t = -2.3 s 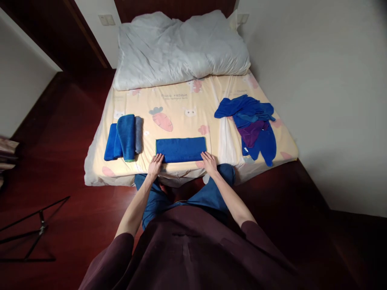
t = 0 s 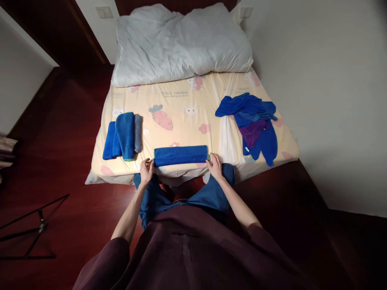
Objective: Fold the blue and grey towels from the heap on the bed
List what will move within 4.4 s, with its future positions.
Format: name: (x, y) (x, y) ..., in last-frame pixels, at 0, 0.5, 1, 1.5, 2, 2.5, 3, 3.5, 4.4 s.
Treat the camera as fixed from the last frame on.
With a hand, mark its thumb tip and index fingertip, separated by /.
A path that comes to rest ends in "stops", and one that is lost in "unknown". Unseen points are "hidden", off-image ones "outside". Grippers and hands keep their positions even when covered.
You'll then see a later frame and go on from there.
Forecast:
blue towel with green trim: (181, 155) (181, 154) (181, 155) (180, 158) (181, 155) (180, 154) (181, 154) (181, 155) (172, 151)
left hand: (153, 163)/(151, 158) (158, 167)/(163, 158) (157, 165)/(162, 157) (155, 169)/(160, 161) (154, 155)/(154, 153) (157, 156)/(156, 150) (164, 160)/(163, 153) unknown
right hand: (208, 159)/(209, 153) (205, 163)/(200, 155) (206, 161)/(200, 155) (208, 161)/(202, 156) (205, 150)/(204, 150) (203, 153)/(203, 146) (202, 156)/(198, 151) (202, 152)/(199, 149) (198, 158)/(195, 154)

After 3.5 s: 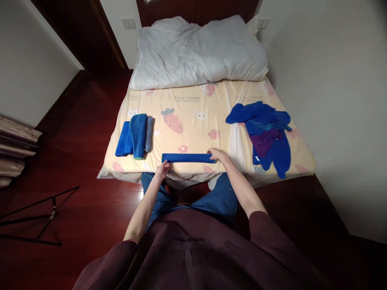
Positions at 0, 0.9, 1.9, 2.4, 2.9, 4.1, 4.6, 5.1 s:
blue towel with green trim: (189, 158) (181, 153) (142, 135) (142, 136) (145, 134) (147, 142) (147, 136) (147, 136)
right hand: (210, 157)/(207, 154) (206, 163)/(203, 158) (149, 159)/(152, 154) (148, 159)/(152, 156) (148, 159)/(157, 148) (156, 156)/(155, 147) (235, 137)/(238, 134) unknown

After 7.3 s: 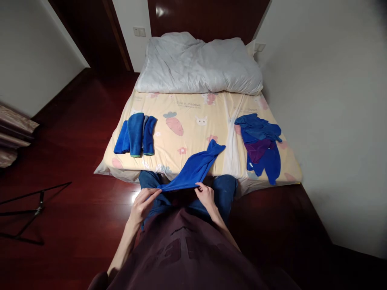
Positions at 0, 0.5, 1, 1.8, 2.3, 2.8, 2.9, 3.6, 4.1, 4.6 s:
long royal blue towel: (195, 169) (168, 193) (120, 193) (117, 197) (104, 204) (161, 173) (171, 166) (204, 146) (206, 157) (208, 124)
left hand: (153, 197)/(162, 191) (102, 187)/(107, 186) (116, 193)/(118, 176) (81, 212)/(75, 198) unknown
right hand: (197, 188)/(194, 184) (212, 196)/(212, 197) (199, 201)/(195, 196) (159, 203)/(158, 201) (176, 200)/(171, 201) (238, 159)/(236, 158) (249, 153)/(249, 153) (296, 144)/(293, 148) (301, 141)/(300, 145) (281, 116)/(281, 115)

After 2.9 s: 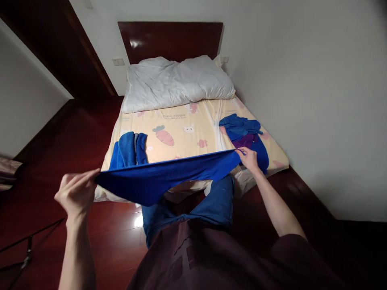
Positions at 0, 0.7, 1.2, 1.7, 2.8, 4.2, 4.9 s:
long royal blue towel: (167, 176) (192, 150) (197, 161) (194, 132) (192, 153) stops
left hand: (91, 175)/(99, 172) (120, 145)/(120, 144) (127, 145)/(123, 144) (138, 120)/(135, 119) (149, 171)/(151, 171) (147, 172)/(150, 164) (186, 162)/(184, 154)
right hand: (236, 150)/(236, 150) (270, 134)/(268, 138) (273, 131)/(273, 135) (254, 114)/(253, 113) (236, 160)/(235, 160) (239, 163)/(237, 159) (191, 158)/(188, 152)

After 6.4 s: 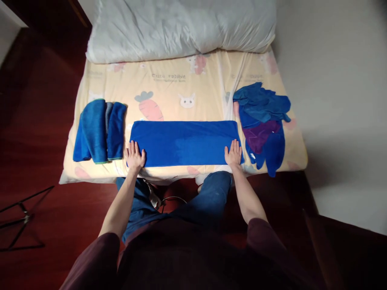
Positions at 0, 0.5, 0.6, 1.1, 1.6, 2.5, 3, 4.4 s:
left hand: (143, 150)/(136, 142) (183, 149)/(184, 138) (182, 145)/(183, 134) (177, 132)/(174, 122) (156, 128)/(149, 120) (146, 129)/(137, 121) (141, 156)/(135, 145) (133, 190)/(130, 180)
right hand: (228, 148)/(235, 141) (182, 146)/(179, 136) (182, 142)/(180, 133) (184, 132)/(187, 123) (212, 128)/(217, 121) (228, 130)/(235, 123) (234, 153)/(238, 142) (182, 174)/(181, 174)

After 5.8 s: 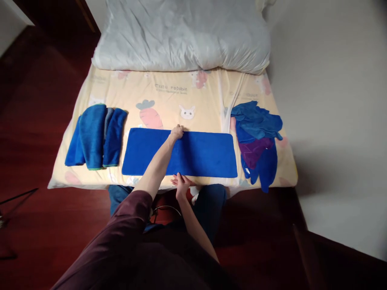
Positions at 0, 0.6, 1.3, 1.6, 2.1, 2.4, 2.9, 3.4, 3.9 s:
long royal blue towel: (180, 152) (179, 152) (179, 153) (179, 153) (179, 153) (180, 153) (184, 152) (172, 136) (150, 159)
left hand: (182, 134)/(183, 131) (181, 128)/(183, 127) (180, 129)/(182, 127) (180, 128)/(182, 127) (179, 128)/(182, 126) (181, 127)/(183, 126) (177, 114)/(181, 114) (113, 78)/(109, 72) outside/(6, 42)
right hand: (178, 172)/(176, 175) (179, 173)/(175, 177) (178, 174)/(174, 180) (177, 174)/(174, 181) (177, 176)/(175, 182) (180, 175)/(179, 177) (197, 178)/(199, 173) (240, 138)/(246, 131) (223, 154)/(227, 141)

